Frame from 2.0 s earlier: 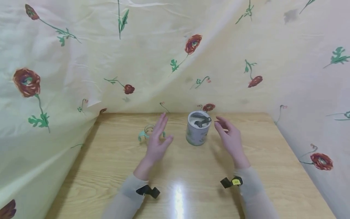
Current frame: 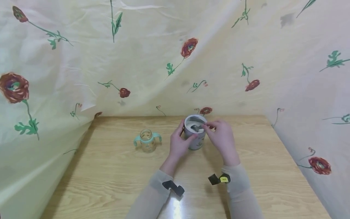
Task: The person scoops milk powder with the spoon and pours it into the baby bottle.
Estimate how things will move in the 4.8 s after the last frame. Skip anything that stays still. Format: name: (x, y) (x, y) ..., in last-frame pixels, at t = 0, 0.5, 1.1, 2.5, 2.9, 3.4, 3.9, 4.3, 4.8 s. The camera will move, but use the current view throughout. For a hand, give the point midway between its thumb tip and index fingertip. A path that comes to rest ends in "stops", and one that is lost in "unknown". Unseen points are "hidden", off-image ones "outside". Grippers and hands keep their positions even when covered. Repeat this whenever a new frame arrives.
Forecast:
metal measuring spoon: (200, 127) (200, 124) (197, 125) (193, 127) (193, 128) (192, 128) (192, 128) (194, 127) (201, 125)
right hand: (210, 126) (208, 124) (204, 126) (201, 127) (200, 127) (199, 126) (200, 125) (205, 123) (214, 121)

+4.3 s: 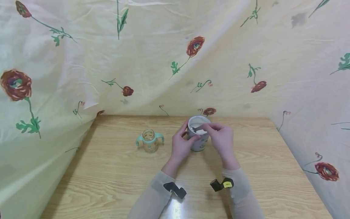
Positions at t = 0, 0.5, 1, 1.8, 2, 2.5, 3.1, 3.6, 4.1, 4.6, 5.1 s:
metal measuring spoon: (199, 128) (205, 126) (208, 127) (208, 127) (209, 127) (209, 126) (209, 125) stops
right hand: (210, 125) (219, 123) (225, 127) (225, 127) (226, 126) (226, 126) (226, 126) (225, 128) (224, 126) stops

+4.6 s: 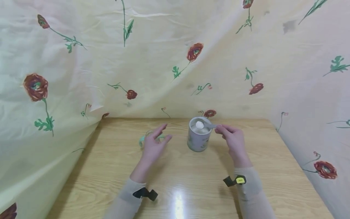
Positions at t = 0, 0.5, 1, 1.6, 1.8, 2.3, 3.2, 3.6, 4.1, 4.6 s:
metal measuring spoon: (207, 125) (208, 124) (204, 123) (193, 126) (187, 127) (166, 130) (160, 130) (159, 130) (158, 132) (158, 134)
left hand: (175, 129) (148, 131) (148, 135) (150, 137) stops
right hand: (222, 125) (223, 125) (221, 125) (210, 128) (203, 129) (182, 131) (175, 130) (174, 130) (172, 132) (170, 133)

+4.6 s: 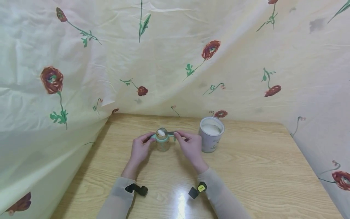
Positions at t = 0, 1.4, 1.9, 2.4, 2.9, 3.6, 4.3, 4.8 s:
metal measuring spoon: (168, 133) (167, 135) (166, 135) (167, 134) (168, 133) (170, 129) (190, 119) (211, 118)
right hand: (180, 133) (178, 137) (178, 139) (179, 136) (181, 134) (186, 129) (207, 122) (227, 121)

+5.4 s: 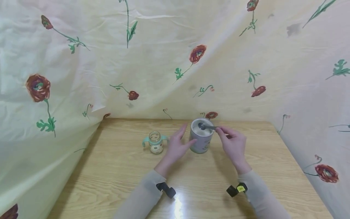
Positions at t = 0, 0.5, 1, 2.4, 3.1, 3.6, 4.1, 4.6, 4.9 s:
metal measuring spoon: (208, 127) (209, 129) (207, 127) (205, 133) (204, 133) (204, 133) (206, 132) (207, 132) (209, 130)
left hand: (197, 131) (201, 130) (205, 130) stops
right hand: (223, 128) (220, 130) (216, 131) (213, 134) (209, 133) (213, 131) (217, 131) (219, 132) (223, 132)

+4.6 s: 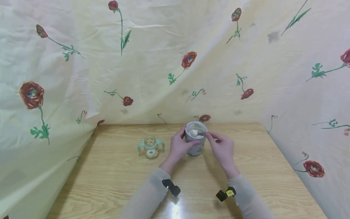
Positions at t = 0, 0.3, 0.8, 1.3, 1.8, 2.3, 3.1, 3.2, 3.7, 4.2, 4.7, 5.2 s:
metal measuring spoon: (200, 134) (202, 132) (203, 131) (204, 132) (204, 131) (202, 132) (202, 132) (202, 132) (200, 131) (201, 130) (200, 130) (192, 130)
left hand: (198, 132) (199, 132) (199, 132) (198, 132) (198, 132) (199, 132) (198, 132) (198, 132) (194, 133) (186, 132) (161, 134) (147, 137)

